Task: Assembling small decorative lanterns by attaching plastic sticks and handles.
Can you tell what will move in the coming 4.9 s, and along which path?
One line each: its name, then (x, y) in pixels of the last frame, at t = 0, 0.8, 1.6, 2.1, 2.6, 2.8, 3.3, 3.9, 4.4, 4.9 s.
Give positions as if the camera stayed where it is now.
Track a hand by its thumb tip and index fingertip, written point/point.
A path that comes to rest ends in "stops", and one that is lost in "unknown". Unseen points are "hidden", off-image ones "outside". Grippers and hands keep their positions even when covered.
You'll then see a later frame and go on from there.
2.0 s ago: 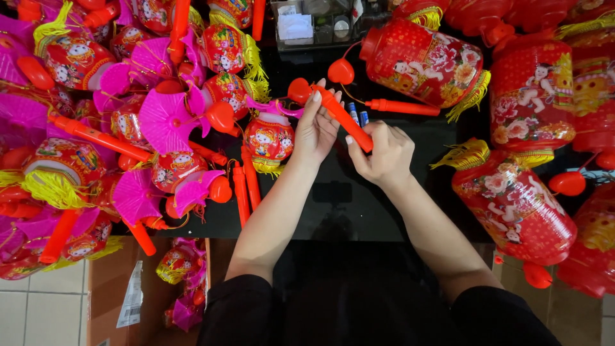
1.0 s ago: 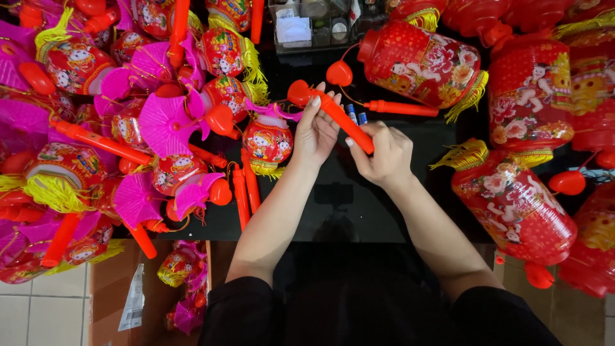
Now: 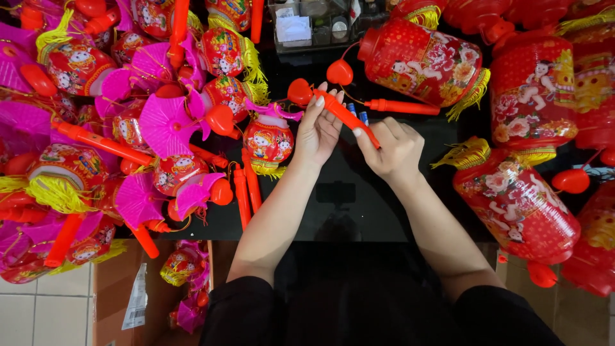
small red lantern with pink roof and yellow tassel: (269, 142) (269, 142) (273, 198) (165, 288) (186, 260) stops
red plastic lantern handle: (347, 118) (358, 121) (298, 198) (152, 261) hidden hidden hidden hidden hidden hidden
small red lantern with pink roof and yellow tassel: (226, 98) (226, 98) (226, 98) (226, 98) (226, 98) (226, 98) (229, 92) (232, 84) (286, 119) (332, 112)
left hand: (322, 99)/(325, 85) (341, 117)/(340, 92) (246, 256)/(205, 201) (146, 289)/(126, 307) (148, 288)/(116, 305) (138, 266)/(116, 270) (204, 126)/(196, 96) (179, 126)/(175, 109) (279, 139)/(200, 75) (312, 116)/(324, 127)
right hand: (358, 129)/(370, 135) (363, 130)/(364, 120) (313, 201)/(294, 172) (171, 272)/(159, 259) (167, 303)/(153, 298) (214, 150)/(217, 149) (235, 119)/(212, 82) (244, 107)/(245, 54) (317, 142)/(354, 71) (330, 124)/(348, 101)

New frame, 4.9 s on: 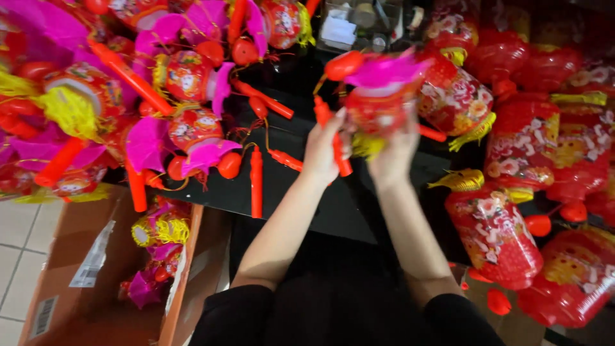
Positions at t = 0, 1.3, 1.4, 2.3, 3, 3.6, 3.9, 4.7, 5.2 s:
small red lantern with pink roof and yellow tassel: (381, 104) (366, 97) (361, 96) (362, 127) (357, 116) (364, 102) (362, 105) (366, 103) (355, 88)
red plastic lantern handle: (332, 137) (333, 104) (330, 102) (329, 118) (314, 110) (323, 114) (325, 115) (327, 117) (320, 111)
left hand: (343, 110)/(349, 124) (360, 128)/(355, 80) (358, 122)/(351, 82) (348, 146)/(362, 104) (334, 127)/(347, 95) (345, 110)/(354, 86) (351, 120)/(359, 96) (352, 116)/(350, 121) (342, 96)/(346, 98)
right hand: (370, 117)/(389, 101) (398, 106)/(396, 100) (407, 106)/(402, 105) (390, 124)/(386, 134) (398, 118)/(389, 137) (367, 129)/(389, 109) (382, 126)/(391, 112) (344, 134)/(343, 140) (348, 125)/(354, 153)

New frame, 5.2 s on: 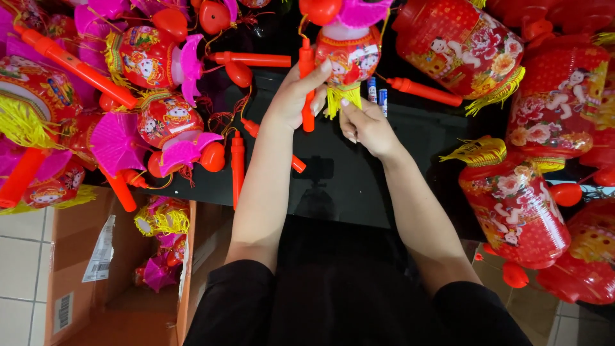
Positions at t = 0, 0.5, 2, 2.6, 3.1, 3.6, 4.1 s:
small red lantern with pink roof and yellow tassel: (347, 53) (326, 35) (361, 88) (344, 94) (369, 88) (384, 69) (352, 68)
red plastic lantern handle: (307, 86) (294, 79) (308, 99) (298, 108) (304, 102) (311, 87) (307, 84)
left hand: (331, 66)/(337, 66) (309, 53)/(318, 52) (335, 108)/(317, 116) (308, 117)/(318, 106) (339, 102)/(331, 96) (337, 97)/(342, 54) (341, 94)/(338, 75)
right hand: (342, 100)/(351, 132) (343, 113)/(341, 130) (331, 118)/(339, 103) (368, 128)/(368, 72) (374, 116)/(383, 69) (368, 98)/(416, 65) (360, 112)/(406, 78)

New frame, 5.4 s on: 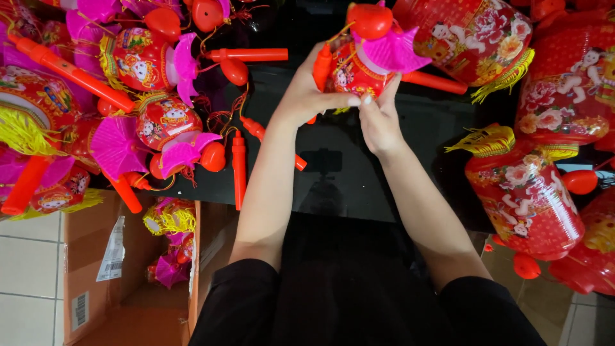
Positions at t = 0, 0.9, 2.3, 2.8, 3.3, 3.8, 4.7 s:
small red lantern with pink roof and yellow tassel: (363, 65) (338, 53) (319, 43) (350, 56) (329, 42) (362, 45) (395, 31)
red plastic lantern handle: (320, 77) (299, 79) (293, 81) (308, 84) (297, 77) (347, 95) (389, 99)
left hand: (358, 100)/(347, 46) (314, 73)/(323, 68) (289, 63)/(309, 56) (327, 77)/(339, 72) (305, 64)/(322, 56) (367, 83)/(316, 51) (341, 91)/(321, 28)
right hand: (367, 95)/(387, 54) (342, 99)/(337, 114) (374, 108)/(352, 114) (357, 111)/(333, 109) (346, 113)/(331, 123) (353, 122)/(377, 94) (404, 96)/(424, 72)

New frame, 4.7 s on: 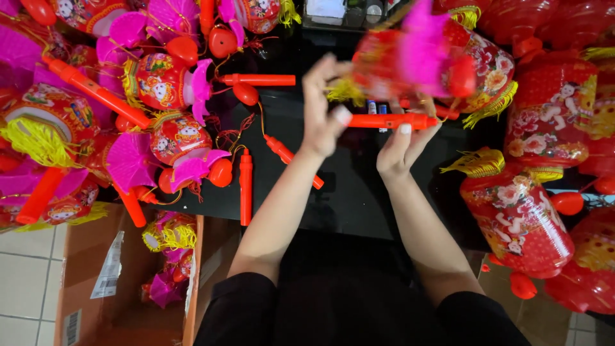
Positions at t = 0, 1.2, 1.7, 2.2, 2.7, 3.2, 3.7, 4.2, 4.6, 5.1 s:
small red lantern with pink roof and yellow tassel: (394, 62) (319, 88) (294, 127) (283, 116) stops
red plastic lantern handle: (389, 121) (385, 94) (367, 115) (363, 119) (374, 114) (368, 116) (361, 99) (359, 96) (356, 94) (353, 91)
left hand: (345, 113)/(328, 58) (299, 68)/(320, 64) (289, 112)/(279, 110) (319, 134)/(283, 109) (377, 85)/(385, 81) (366, 91)/(377, 81) (343, 78)/(353, 70) (334, 75)/(346, 67) (328, 73)/(341, 65) (323, 70)/(335, 62)
right hand: (403, 119)/(421, 98) (394, 100)/(374, 100) (379, 107)/(352, 110) (366, 110)/(355, 105) (374, 101)/(365, 103) (369, 108)/(360, 114) (363, 108)/(368, 101) (374, 111)/(376, 129) (384, 112)/(378, 119) (372, 112)/(382, 103)

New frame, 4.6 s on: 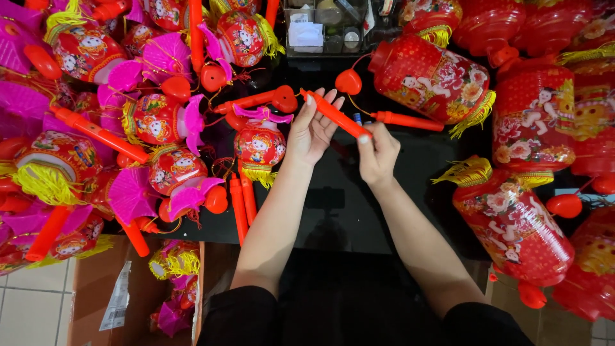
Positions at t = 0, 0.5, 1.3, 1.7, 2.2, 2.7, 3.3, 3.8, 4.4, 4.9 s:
red plastic lantern handle: (337, 115) (334, 113) (332, 114) (335, 114) (335, 114) (333, 113) (333, 111) (336, 110) (324, 113) (345, 125)
blue and white AA battery: (357, 119) (357, 119) (357, 119) (357, 119) (357, 119) (357, 119) (357, 119) (357, 119) (358, 126) (377, 109)
left hand: (310, 99)/(323, 90) (305, 96)/(317, 87) (308, 97)/(320, 90) (305, 96)/(318, 88) (305, 96)/(318, 88) (303, 96)/(315, 88) (301, 95)/(314, 86) (312, 95)/(334, 96) (311, 99)/(328, 107) (339, 113)/(343, 117)
right hand: (363, 131)/(359, 137) (352, 131)/(361, 122) (362, 125)/(351, 148) (352, 130)/(355, 134) (355, 126)/(352, 136) (355, 126)/(356, 140) (360, 125)/(362, 134) (342, 135)/(351, 128) (351, 130)/(357, 115) (384, 115)/(382, 103)

